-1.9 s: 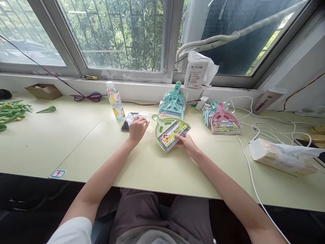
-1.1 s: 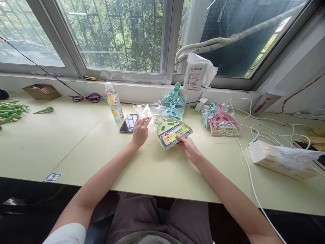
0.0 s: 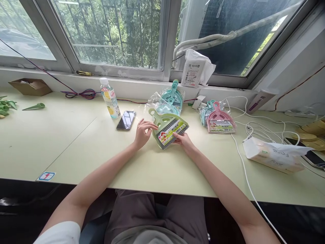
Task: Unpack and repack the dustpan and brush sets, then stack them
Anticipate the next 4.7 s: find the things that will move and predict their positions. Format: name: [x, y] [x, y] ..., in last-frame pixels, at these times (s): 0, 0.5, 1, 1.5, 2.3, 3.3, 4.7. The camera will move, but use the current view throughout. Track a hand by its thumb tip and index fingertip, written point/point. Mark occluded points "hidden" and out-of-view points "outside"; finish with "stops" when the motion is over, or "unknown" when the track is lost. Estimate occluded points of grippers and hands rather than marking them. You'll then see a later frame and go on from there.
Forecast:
clear plastic bag: [158, 105] [158, 105] [158, 105] [158, 105] [158, 105] [164, 114] [170, 115]
left hand: [150, 128]/[158, 128] [153, 123]/[154, 119] [157, 129]/[161, 128] [154, 124]/[158, 120] [159, 131]/[163, 128] [165, 137]/[160, 124] [165, 136]/[163, 123]
right hand: [172, 133]/[171, 132] [172, 134]/[170, 132] [174, 131]/[173, 130] [175, 131]/[174, 129] [173, 132]/[176, 127] [174, 132]/[177, 128] [187, 126]/[184, 125]

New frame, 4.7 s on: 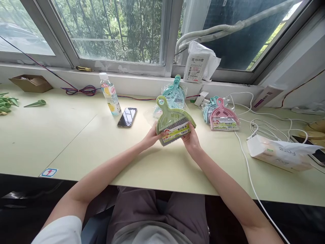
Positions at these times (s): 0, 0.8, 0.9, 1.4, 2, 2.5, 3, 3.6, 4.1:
green dustpan and brush set: [174, 124] [172, 120] [172, 120] [169, 122] [167, 124] [174, 119] stops
clear plastic bag: [172, 112] [171, 106] [171, 106] [170, 115] [169, 118] [174, 116] [173, 118] [174, 120] [174, 121]
left hand: [167, 133]/[165, 120] [167, 134]/[169, 127] [168, 135]/[170, 129] [139, 114]/[161, 118] [149, 120]/[166, 121] [166, 132]/[166, 123] [166, 131]/[167, 128] stops
right hand: [189, 123]/[186, 122] [181, 126]/[182, 122] [181, 126]/[182, 122] [177, 128]/[178, 123] [176, 129]/[176, 125] [181, 127]/[183, 122] [180, 128]/[182, 125] stops

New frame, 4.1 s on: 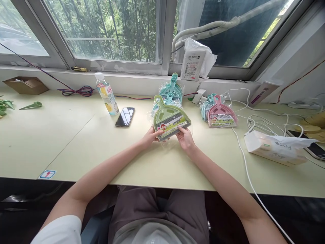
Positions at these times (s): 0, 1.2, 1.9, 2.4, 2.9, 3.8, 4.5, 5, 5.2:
green dustpan and brush set: [170, 119] [157, 113] [165, 117] [169, 119] [169, 119] [172, 116] [173, 115] [168, 116] [169, 116]
clear plastic bag: [170, 119] [158, 114] [165, 116] [169, 118] [168, 118] [172, 114] [173, 114] [168, 115] [170, 115]
left hand: [164, 131]/[165, 125] [150, 123]/[153, 119] [156, 128]/[160, 128] [162, 134]/[166, 129] [165, 138]/[166, 132] [161, 127]/[159, 115] [160, 125]/[162, 128] [152, 121]/[144, 109] [154, 122]/[148, 111]
right hand: [178, 126]/[180, 123] [182, 125]/[182, 113] [182, 122]/[180, 123] [185, 121]/[184, 124] [184, 121]/[183, 123] [183, 122]/[183, 119] [183, 122]/[183, 119] [179, 124]/[179, 120] [175, 128]/[179, 118]

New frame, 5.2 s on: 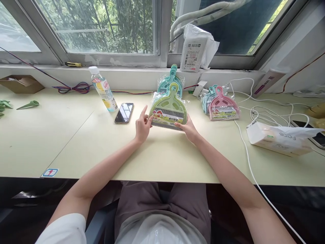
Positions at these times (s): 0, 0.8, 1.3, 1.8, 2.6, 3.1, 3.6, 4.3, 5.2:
green dustpan and brush set: [169, 110] [170, 110] [169, 111] [169, 114] [226, 120] [229, 108] [227, 107] [227, 109] [230, 110]
clear plastic bag: [169, 109] [170, 109] [169, 109] [169, 112] [226, 119] [230, 106] [227, 106] [227, 107] [231, 108]
left hand: [153, 116]/[147, 106] [160, 120]/[158, 117] [158, 119]/[157, 118] [160, 121]/[159, 118] [164, 125]/[166, 130] [165, 127]/[166, 131] stops
right hand: [175, 122]/[179, 112] [177, 120]/[179, 110] [177, 121]/[178, 111] [174, 125]/[180, 112] [231, 126]/[236, 119] [232, 116]/[246, 108] [233, 115]/[246, 109] [237, 115]/[245, 109] [172, 110]/[175, 109]

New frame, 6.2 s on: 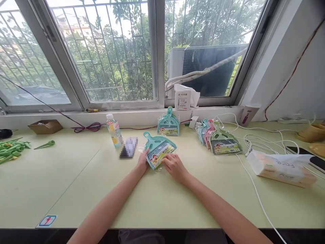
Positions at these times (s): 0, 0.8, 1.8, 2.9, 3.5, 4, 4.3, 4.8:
teal dustpan: [159, 149] [168, 149] [174, 145] [167, 151] [168, 161] [171, 166] [173, 168] [169, 167]
teal hand brush: [160, 150] [169, 149] [175, 146] [168, 151] [167, 161] [170, 166] [173, 167] [196, 153]
colourful label card: [162, 155] [175, 150] [180, 147] [175, 151] [191, 153] [188, 152] stops
clear plastic bag: [159, 150] [165, 150] [137, 128] [143, 141] stops
left hand: [150, 148]/[151, 147] [158, 151]/[163, 153] [127, 142]/[134, 141] [161, 155]/[159, 146] [158, 151]/[162, 151] [164, 155]/[168, 154] [164, 155]/[170, 155] [161, 155]/[164, 158]
right hand: [165, 163]/[161, 163] [180, 148]/[183, 148] [183, 146]/[183, 144] [178, 149]/[177, 152] [195, 147]/[198, 145] [173, 154]/[175, 160] [174, 154]/[177, 162] [194, 141]/[197, 151]

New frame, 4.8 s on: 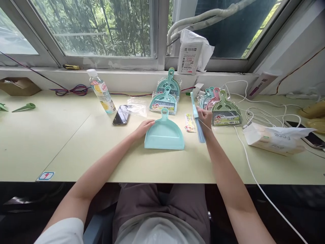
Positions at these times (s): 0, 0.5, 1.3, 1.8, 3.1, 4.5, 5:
teal dustpan: [165, 135] [159, 136] [165, 134] [174, 136] [175, 135] [176, 138] [175, 138]
teal hand brush: [198, 121] [186, 133] [182, 130] [177, 138] stops
left hand: [156, 123]/[159, 127] [151, 124]/[145, 130] [155, 126]/[148, 134] [159, 130]/[159, 131] [155, 130]/[161, 130] [161, 137]/[168, 133] [164, 136]/[170, 133]
right hand: [195, 109]/[196, 120] [184, 122]/[188, 125] [180, 122]/[183, 122] [169, 132]/[171, 130] [166, 132]/[167, 131] [155, 140]/[149, 139] [159, 140]/[154, 134]

